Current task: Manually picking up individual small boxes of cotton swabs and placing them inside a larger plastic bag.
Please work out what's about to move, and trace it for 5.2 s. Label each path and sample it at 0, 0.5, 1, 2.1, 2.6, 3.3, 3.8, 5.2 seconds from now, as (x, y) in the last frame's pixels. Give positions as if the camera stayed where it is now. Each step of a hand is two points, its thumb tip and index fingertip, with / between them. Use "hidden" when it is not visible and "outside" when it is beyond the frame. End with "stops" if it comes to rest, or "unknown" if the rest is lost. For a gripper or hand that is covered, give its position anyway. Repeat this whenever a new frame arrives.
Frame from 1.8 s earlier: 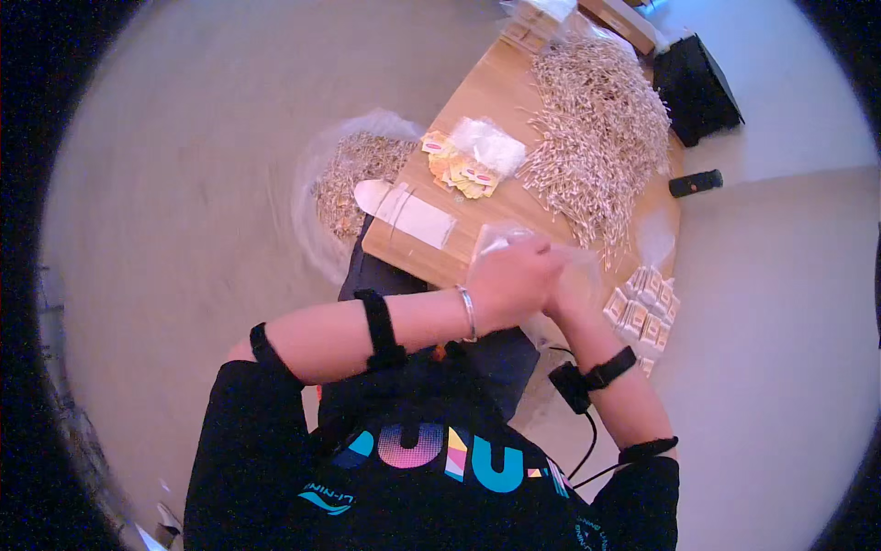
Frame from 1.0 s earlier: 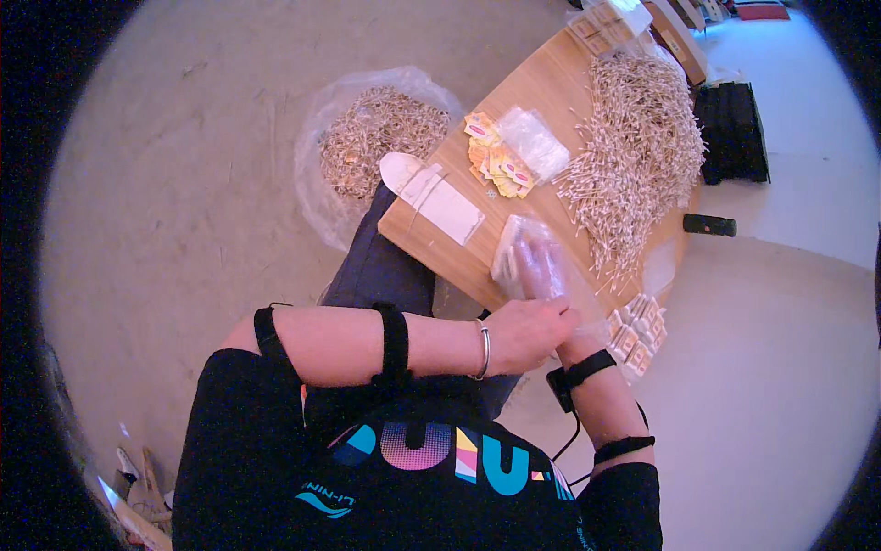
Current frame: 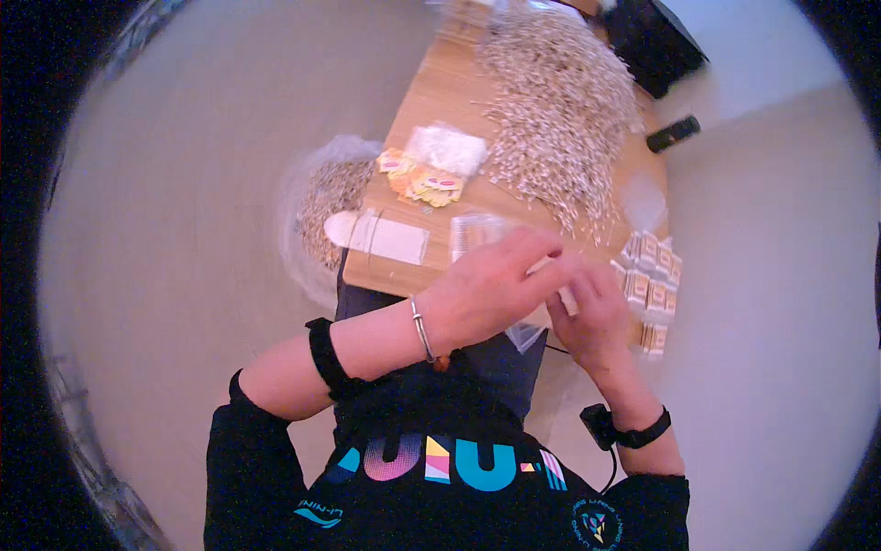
large clear plastic bag: (504, 262) (480, 259) (484, 258) (476, 253) (457, 255) (494, 259) (501, 252) (508, 253)
left hand: (550, 288)/(561, 265) (483, 285)/(483, 280) (483, 265)/(480, 248) (409, 226)/(411, 223) (481, 253)/(466, 230) (475, 246)/(465, 225) (510, 279)/(498, 255) (544, 281)/(553, 245)
right hand: (542, 303)/(549, 278) (529, 285)/(542, 259) (535, 290)/(537, 250) (507, 221)/(488, 212) (508, 234)/(504, 217) (510, 280)/(505, 273) (503, 269)/(487, 261) (498, 265)/(488, 245)

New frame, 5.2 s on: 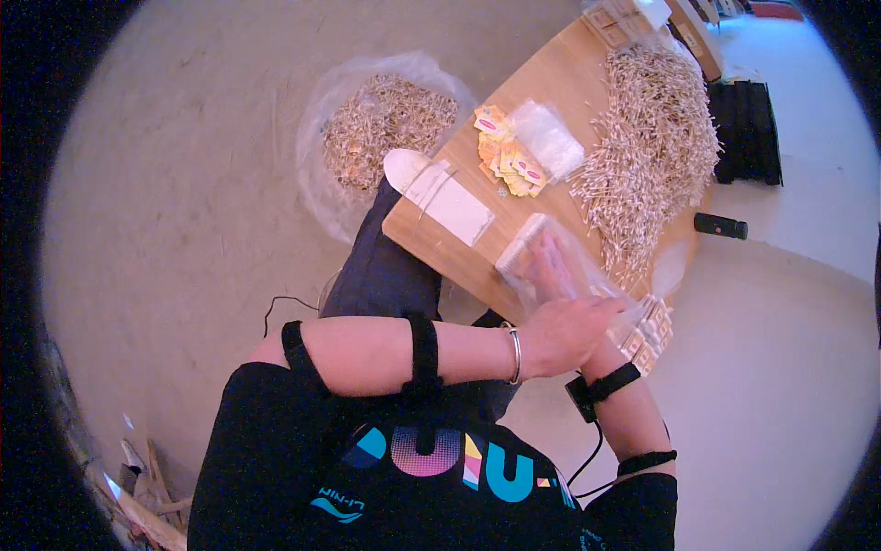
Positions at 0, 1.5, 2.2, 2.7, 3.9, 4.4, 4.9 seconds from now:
large clear plastic bag: (560, 274) (575, 280) (593, 290) (574, 263) (574, 259) (597, 282) (535, 249)
bunch of cotton swab packs: hidden (622, 382) (635, 313) (549, 249) (538, 242) (589, 260) hidden
left hand: (598, 330)/(619, 301) (588, 258)/(591, 230) (596, 258)/(591, 245) (592, 309)/(607, 282) (589, 318)/(610, 285) (613, 316)/(645, 312) (523, 252)/(519, 242)
right hand: (533, 271)/(534, 248) (595, 377)/(611, 377) (588, 312)/(601, 272) (537, 253)/(553, 223) (540, 262)/(539, 237) (622, 309)/(657, 293) (572, 295)/(592, 267)

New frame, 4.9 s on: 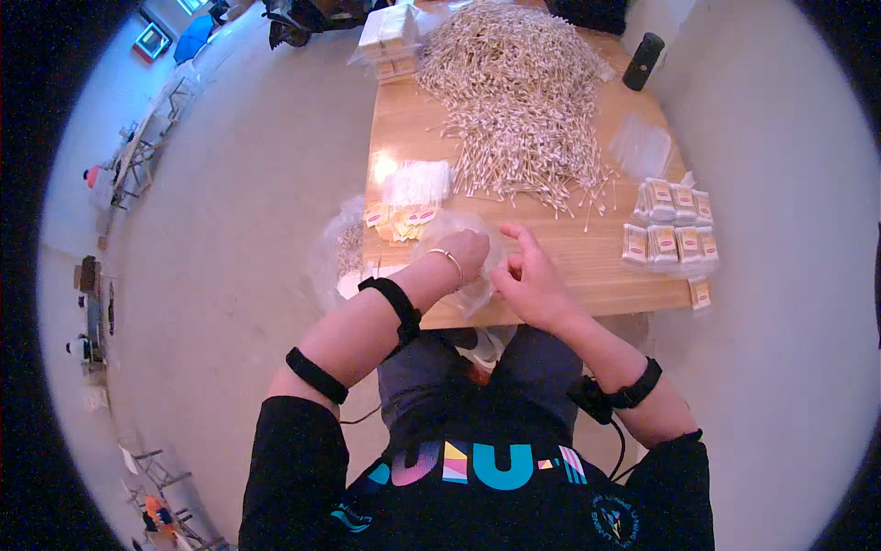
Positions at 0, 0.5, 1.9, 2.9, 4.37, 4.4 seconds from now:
large clear plastic bag: (461, 262) (463, 261) (468, 241) (503, 235) (462, 236) (465, 236)
bunch of cotton swab packs: hidden hidden (455, 252) (502, 240) (471, 240) (471, 240)
left hand: (475, 268)/(470, 264) (476, 264)/(477, 245) (482, 275)/(466, 248) (504, 261)/(499, 233) (434, 247)/(428, 227) (436, 246)/(430, 226)
right hand: (496, 271)/(501, 234) (497, 275)/(493, 226) (465, 249)/(463, 234) (513, 257)/(504, 239) (684, 292)/(705, 280) (682, 294)/(703, 282)

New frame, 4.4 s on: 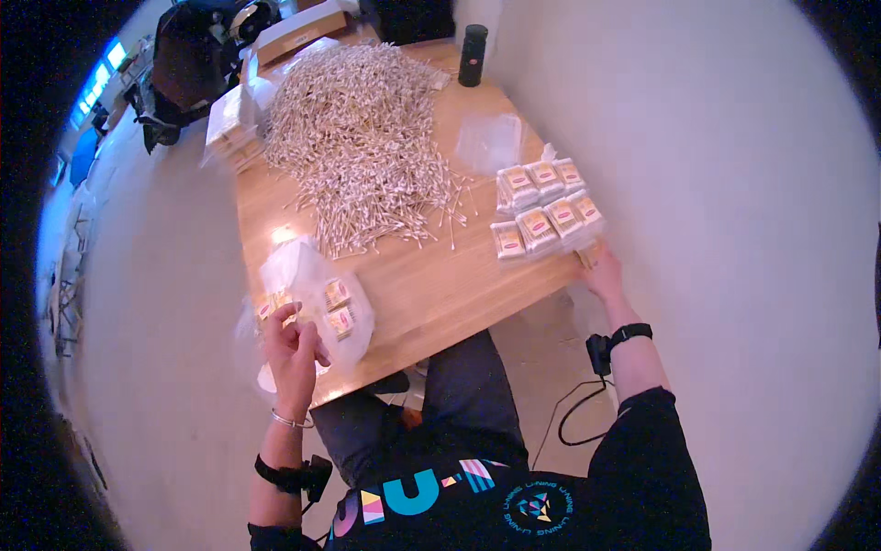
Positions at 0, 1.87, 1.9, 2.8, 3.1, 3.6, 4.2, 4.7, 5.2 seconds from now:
large clear plastic bag: (332, 306) (340, 301) (338, 301) (362, 277) (352, 279) (342, 294) (347, 304) (330, 306) (336, 296)
bunch of cotton swab packs: (589, 255) (298, 316) (305, 316) (351, 287) (334, 299) (318, 308) hidden hidden (343, 299)
left hand: (309, 326)/(299, 308) (303, 308)/(304, 302) (301, 307)/(302, 301) (368, 329)/(347, 307) (352, 320)/(331, 300) (338, 326)/(312, 300) (349, 308)/(348, 305) (355, 295)/(355, 289) (267, 314)/(267, 306)
right hand: (581, 262)/(598, 242) (316, 334)/(308, 295) (324, 331)/(315, 296) (369, 294)/(352, 267) (377, 318)/(348, 299) (352, 320)/(344, 316) (372, 299)/(370, 276) (340, 301)/(335, 275) (359, 263)/(357, 264)

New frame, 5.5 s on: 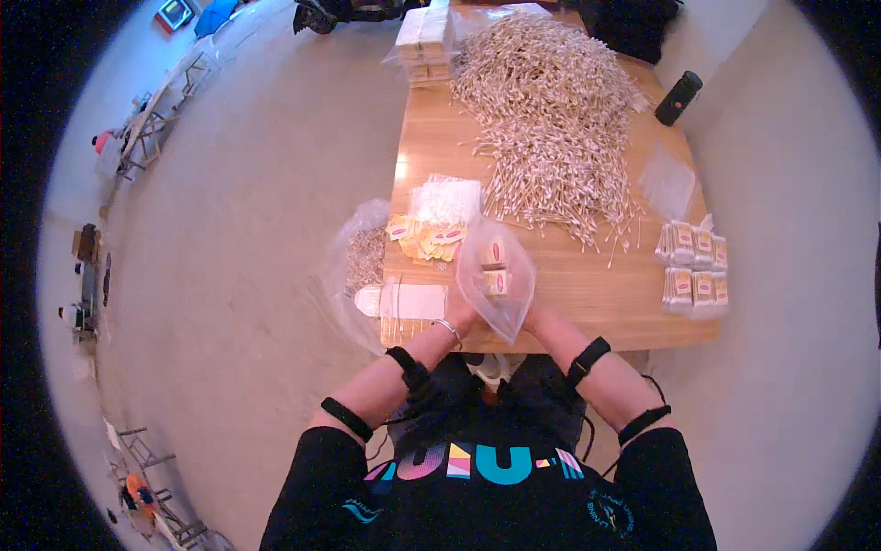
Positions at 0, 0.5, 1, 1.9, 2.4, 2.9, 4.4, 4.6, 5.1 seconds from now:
large clear plastic bag: (496, 277) (493, 275) (494, 275) (445, 275) (457, 273) (474, 274) (507, 258) (512, 254) (504, 257)
bunch of cotton swab packs: (679, 288) (679, 288) (679, 288) (679, 288) (681, 289) (683, 283) hidden (497, 256) (479, 257)
left hand: (484, 271)/(476, 249) (441, 252)/(427, 230) (497, 288)/(495, 282) (480, 266)/(476, 262) (483, 262)/(482, 261) (490, 277)/(487, 270) (487, 282)/(478, 254) (513, 287)/(511, 255) (501, 279)/(492, 246)
right hand: (488, 274)/(485, 247) (540, 262)/(552, 236) (501, 338)/(491, 329) (535, 309)/(542, 290) (690, 284)/(712, 284) (667, 279)/(692, 271) (494, 267)/(495, 257) (513, 265)/(496, 241) (499, 278)/(488, 250)

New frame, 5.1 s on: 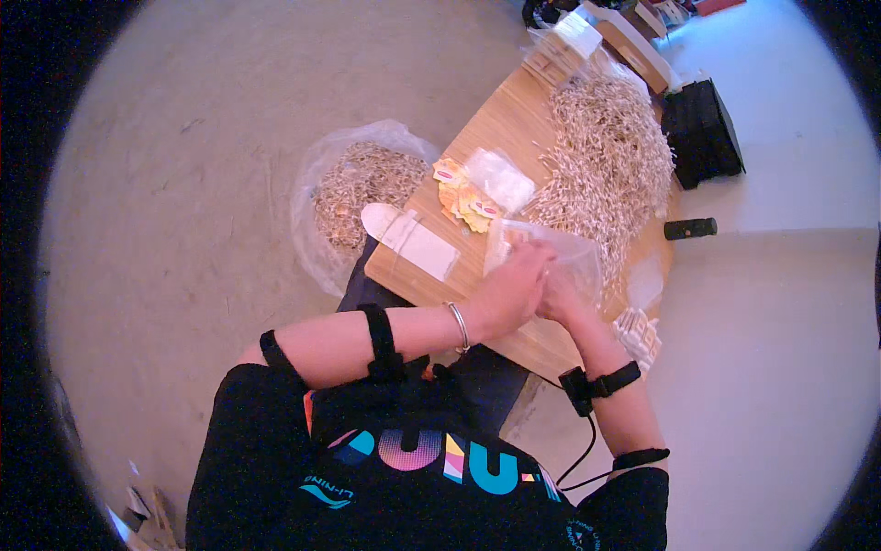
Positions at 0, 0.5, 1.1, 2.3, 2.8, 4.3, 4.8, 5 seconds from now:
large clear plastic bag: (545, 262) (550, 264) (520, 258) (545, 259) (496, 250) (560, 265) stops
bunch of cotton swab packs: (518, 247) (516, 246) (514, 245) (547, 260) (504, 251) (529, 255) stops
left hand: (539, 279)/(551, 249) (518, 252)/(521, 231) (483, 236)/(474, 203) (542, 227)/(540, 225) (490, 242)/(487, 239) (594, 303)/(598, 286) (577, 304)/(584, 281) (577, 298)/(583, 273)
right hand: (516, 273)/(519, 244) (529, 264)/(520, 254) (543, 278)/(551, 258) (570, 263)/(552, 253) (530, 244)/(523, 232) (545, 279)/(540, 267) (531, 273)/(531, 251) (529, 267)/(532, 245)

